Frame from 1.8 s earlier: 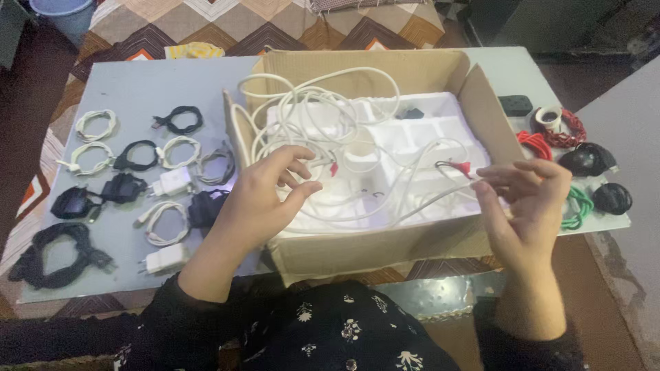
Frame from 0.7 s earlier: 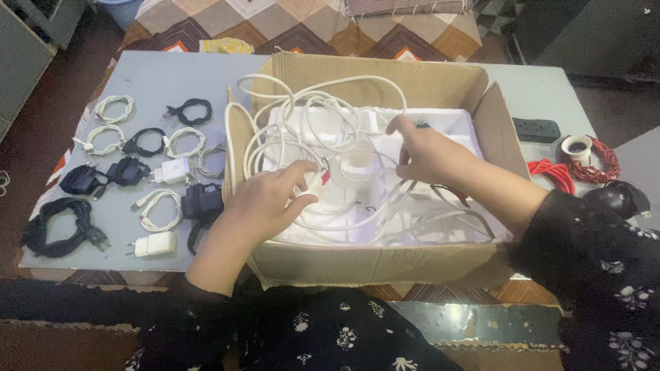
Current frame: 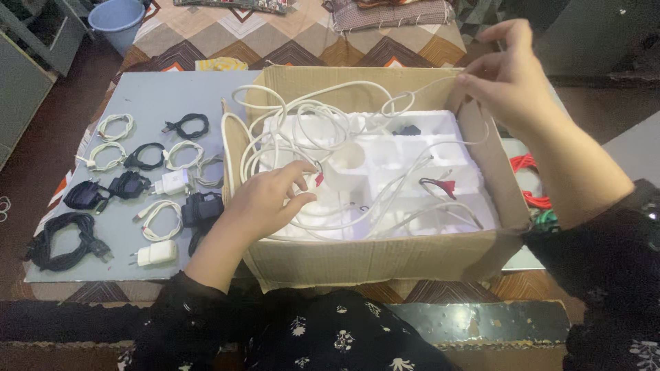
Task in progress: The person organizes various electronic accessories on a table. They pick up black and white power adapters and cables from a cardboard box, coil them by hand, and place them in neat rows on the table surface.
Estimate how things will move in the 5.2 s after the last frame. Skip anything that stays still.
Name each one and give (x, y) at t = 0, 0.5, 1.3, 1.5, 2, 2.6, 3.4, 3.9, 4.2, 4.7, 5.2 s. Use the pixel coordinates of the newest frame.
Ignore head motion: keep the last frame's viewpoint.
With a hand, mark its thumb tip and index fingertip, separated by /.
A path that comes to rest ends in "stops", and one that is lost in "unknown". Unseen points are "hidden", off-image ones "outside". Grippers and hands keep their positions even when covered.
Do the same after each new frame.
white USB power adapter: (357, 125) (357, 125) (395, 122) (394, 118) (382, 151) (327, 168) (250, 187) (199, 244) (169, 272) (146, 288) (164, 275)
thin white USB cable: (454, 78) (501, 69) (600, 14) (585, 18) (486, 49) (528, 22) (544, 58) (383, 128) (293, 281) (156, 248) (154, 248)
left hand: (313, 198)/(312, 172) (356, 167)/(355, 130) (398, 112)/(405, 113) (376, 81)/(384, 81) (372, 55)/(382, 74) (391, 103)/(387, 109) (267, 105)/(281, 128) (91, 127)/(124, 110) (110, 175)/(143, 163) (161, 244)/(184, 229) (184, 305)/(166, 228)
right hand: (463, 82)/(490, 42) (503, 69)/(561, 13) (624, 60)/outside (605, 72)/outside (503, 73)/(518, 54) (541, 44)/(527, 45) (634, 82)/(626, 83) (507, 174)/(497, 174) (401, 231)/(399, 199) (184, 242)/(190, 183) (162, 247)/(171, 204)

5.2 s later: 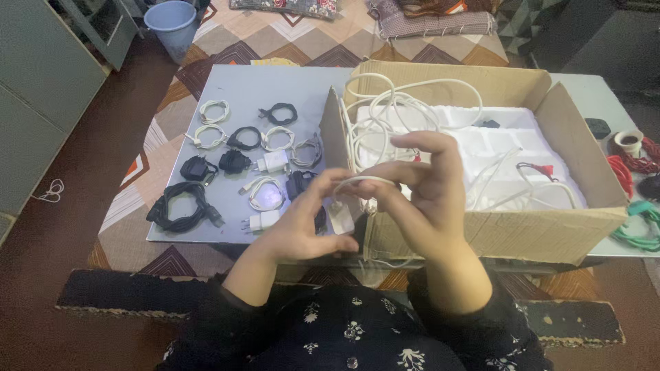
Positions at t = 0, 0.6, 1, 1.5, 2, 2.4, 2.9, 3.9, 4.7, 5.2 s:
white USB power adapter: (340, 218) (318, 196) (343, 221) (341, 229) (363, 242) (389, 251) (402, 259) (295, 207) (231, 204) (227, 183)
thin white USB cable: (376, 181) (442, 201) (394, 236) (403, 225) (428, 235) (454, 257) (463, 258) (369, 261) (274, 253) (255, 236)
left hand: (355, 247)/(348, 176) (340, 219)/(324, 178) (342, 230)/(358, 221) (360, 245)/(345, 206) (380, 252)/(325, 215) (408, 258)/(390, 235) (414, 264)/(399, 247) (313, 222)/(291, 195) (244, 227)/(212, 166) (240, 201)/(200, 144)
right hand: (374, 183)/(402, 142) (446, 181)/(484, 146) (386, 225)/(408, 184) (391, 230)/(429, 187) (415, 237)/(458, 199) (439, 239)/(488, 201) (450, 239)/(486, 195) (347, 211)/(387, 186) (282, 221)/(312, 195) (279, 205)/(303, 185)

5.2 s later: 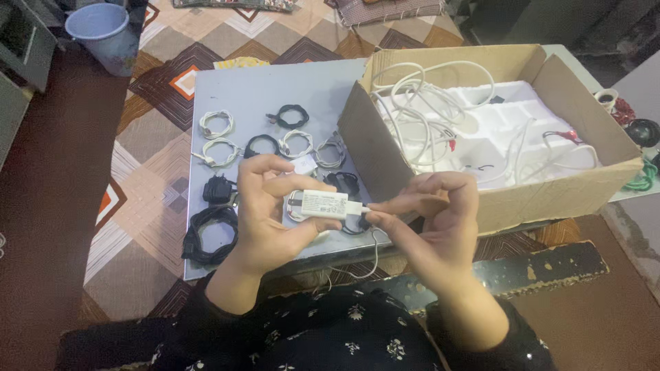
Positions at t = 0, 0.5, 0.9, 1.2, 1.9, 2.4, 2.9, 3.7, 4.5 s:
white USB power adapter: (324, 204) (322, 196) (318, 196) (316, 195) (316, 189) (323, 196) (324, 196) (320, 195) (239, 154)
thin white USB cable: (374, 253) (385, 239) (377, 235) (372, 235) (374, 233) (379, 234) (378, 232) (379, 235) (394, 215)
left hand: (336, 221)/(291, 168) (336, 214)/(287, 174) (333, 215)/(287, 176) (328, 211)/(282, 175) (327, 204)/(278, 172) (334, 218)/(289, 177) (336, 215)/(289, 174) (332, 213)/(317, 184) (262, 161)/(193, 122)
right hand: (380, 216)/(423, 191) (378, 200)/(420, 171) (379, 199)/(418, 169) (375, 203)/(416, 178) (374, 202)/(417, 183) (384, 202)/(431, 179) (385, 204)/(432, 179) (378, 204)/(424, 176) (409, 182)/(461, 164)

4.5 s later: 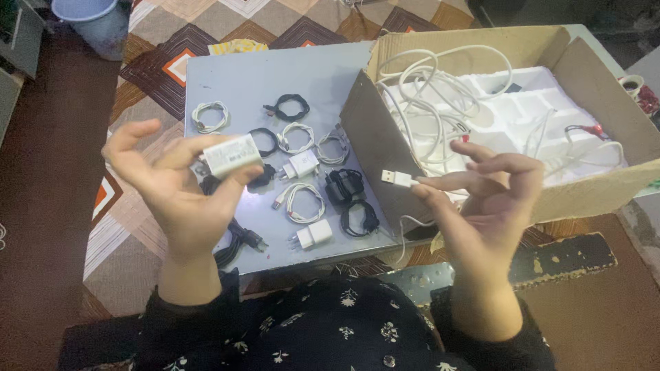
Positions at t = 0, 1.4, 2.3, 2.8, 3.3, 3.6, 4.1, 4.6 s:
white USB power adapter: (232, 156) (245, 116) stops
thin white USB cable: (404, 225) (387, 220) (403, 220) (401, 228) (376, 199) (414, 216) (517, 200) (604, 218)
left hand: (258, 164)/(176, 122) (247, 118)/(238, 108) (286, 114)/(284, 102) (305, 113)/(303, 100) (360, 199)/(360, 216) (397, 242)/(396, 255) (511, 226)/(518, 222) outside
right hand: (422, 187)/(483, 171) (381, 185)/(421, 158) (402, 192)/(444, 167) (388, 189)/(428, 163) (368, 203)/(402, 169) (399, 224)/(427, 180) (526, 227)/(523, 199) (556, 253)/(548, 227)

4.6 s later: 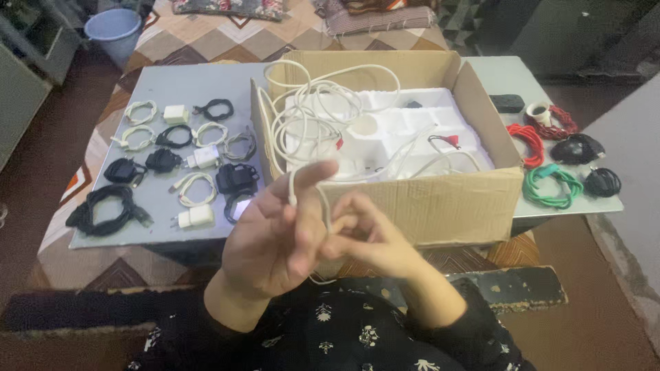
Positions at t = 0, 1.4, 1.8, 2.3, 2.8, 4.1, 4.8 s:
thin white USB cable: (322, 201) (347, 271) (364, 251) (333, 231) (298, 236) (312, 236) (325, 227)
left hand: (284, 208)/(331, 167) (335, 238)/(348, 237) (355, 249)/(373, 258) (311, 248)/(325, 270) (289, 249)/(313, 276) (290, 241)/(297, 266) (280, 228)/(315, 239)
right hand: (334, 245)/(335, 220) (389, 273)/(393, 266) (390, 245)/(406, 225) (352, 229)/(357, 222) (319, 228)/(324, 220) (330, 241)/(326, 227) (372, 253)/(368, 238)

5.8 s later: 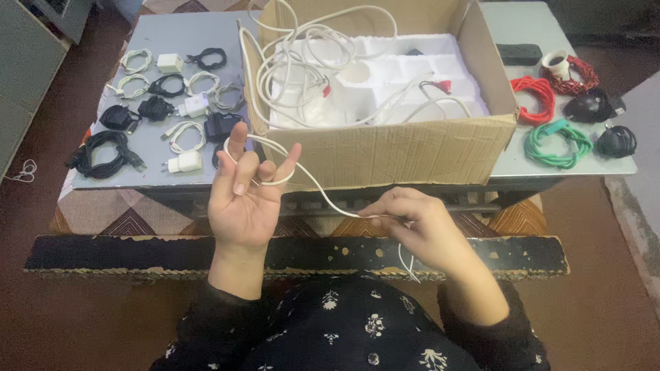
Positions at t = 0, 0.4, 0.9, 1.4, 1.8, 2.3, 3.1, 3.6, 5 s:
thin white USB cable: (273, 157) (262, 153) (272, 172) (265, 180) (268, 190) (271, 187) (287, 191) (277, 172) (241, 140)
left hand: (218, 153)/(242, 126) (219, 149)/(245, 124) (247, 151)/(270, 155) (266, 174)/(289, 185) (272, 188)/(291, 198) (260, 183)/(292, 192) (267, 187)/(271, 219) (233, 156)/(229, 190) (193, 138)/(212, 137)
right hand: (373, 224)/(363, 213) (367, 229)/(362, 210) (335, 214)/(337, 198) (282, 208)/(286, 194) (276, 190)/(285, 176) (284, 177)/(297, 165) (316, 183)/(333, 166) (357, 182)/(365, 168) (339, 230)/(324, 215)

